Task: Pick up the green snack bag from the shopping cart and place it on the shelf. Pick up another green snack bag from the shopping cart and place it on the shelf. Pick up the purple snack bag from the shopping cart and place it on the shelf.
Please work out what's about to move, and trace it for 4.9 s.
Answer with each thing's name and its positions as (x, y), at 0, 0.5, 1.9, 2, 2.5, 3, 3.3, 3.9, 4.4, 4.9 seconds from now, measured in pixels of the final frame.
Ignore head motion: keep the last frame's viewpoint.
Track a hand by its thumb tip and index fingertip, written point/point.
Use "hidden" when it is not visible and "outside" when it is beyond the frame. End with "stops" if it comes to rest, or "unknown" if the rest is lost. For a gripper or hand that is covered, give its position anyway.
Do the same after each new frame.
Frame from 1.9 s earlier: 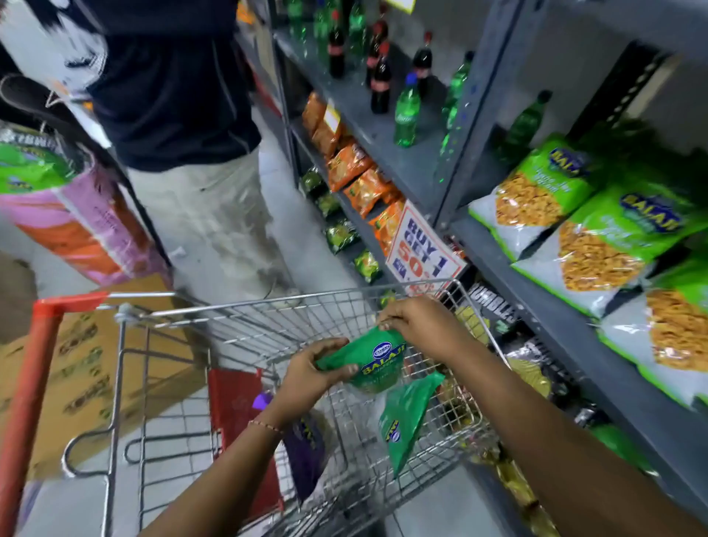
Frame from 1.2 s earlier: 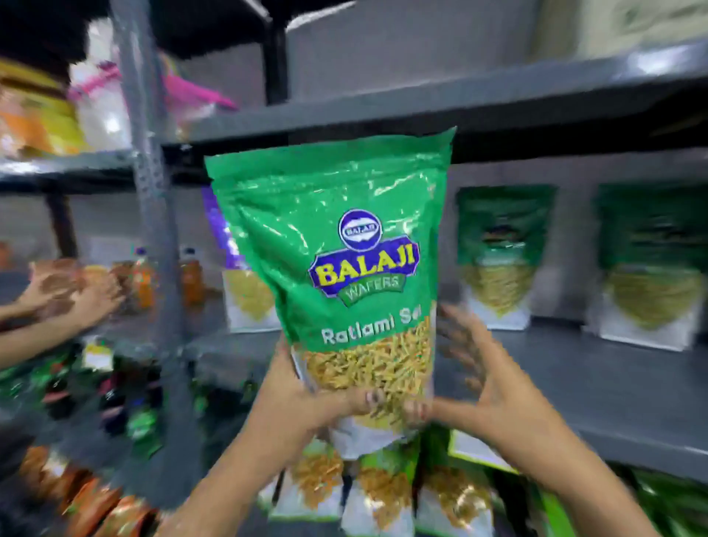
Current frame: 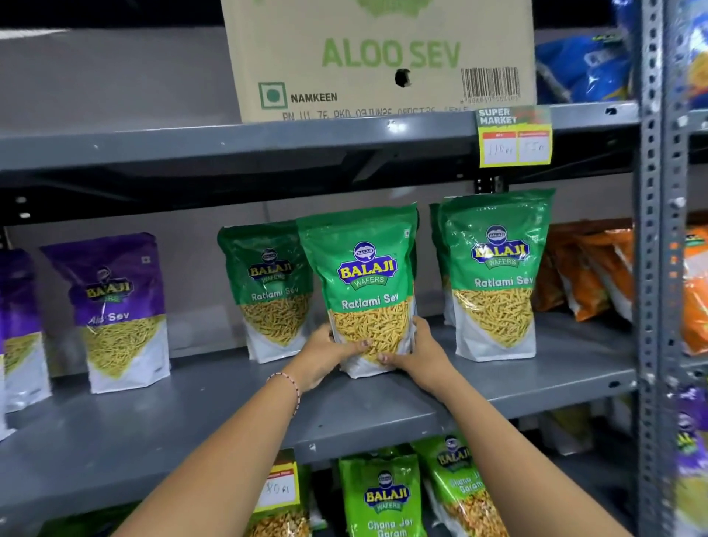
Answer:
green Balaji Ratlami Sev bag: hidden hidden outside outside (197, 336) (236, 313) (240, 312) hidden hidden hidden
left hand: (371, 350)/(360, 331) (151, 510)/(114, 445) outside outside (204, 409)/(174, 373) (241, 374)/(219, 348) (242, 370)/(224, 350) outside unknown
right hand: (378, 359)/(409, 319) (167, 490)/(191, 412) outside outside (194, 420)/(259, 356) (253, 384)/(286, 351) (256, 382)/(288, 355) outside unknown

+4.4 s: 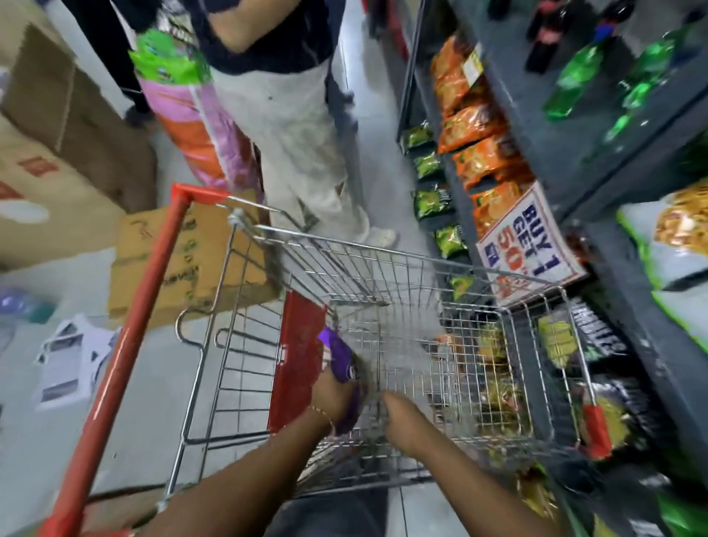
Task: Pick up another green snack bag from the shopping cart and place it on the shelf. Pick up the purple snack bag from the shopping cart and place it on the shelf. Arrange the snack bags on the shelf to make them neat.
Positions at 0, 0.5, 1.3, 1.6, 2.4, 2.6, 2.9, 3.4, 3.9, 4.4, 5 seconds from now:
purple Balaji Aloo Sev bag: (345, 376) (418, 364) hidden hidden hidden hidden hidden hidden hidden hidden hidden
left hand: (359, 384)/(339, 373) (401, 330)/(405, 334) unknown
right hand: (383, 427)/(368, 403) (406, 414)/(431, 350) unknown

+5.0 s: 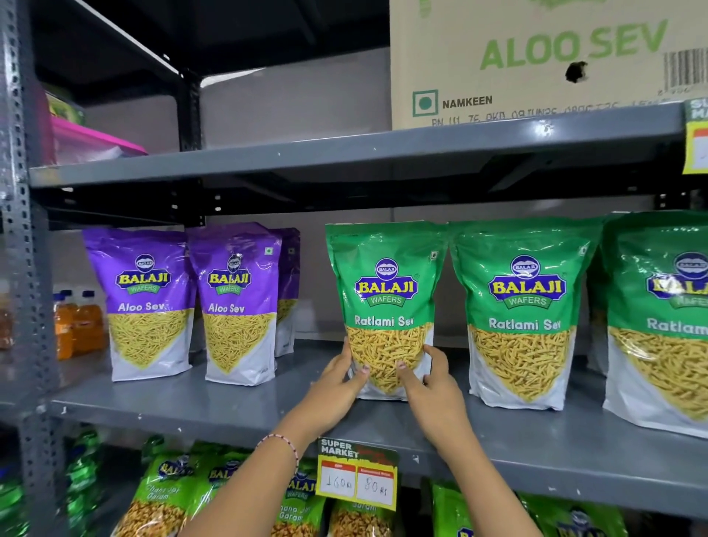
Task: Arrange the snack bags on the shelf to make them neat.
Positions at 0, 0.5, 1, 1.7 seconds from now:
left hand: (370, 361)/(356, 329) (266, 332)/(244, 318) (232, 337)/(229, 329) (245, 340)/(209, 331)
right hand: (401, 364)/(419, 346) (355, 356)/(365, 333) (241, 358)/(257, 327) (312, 367)/(331, 339)

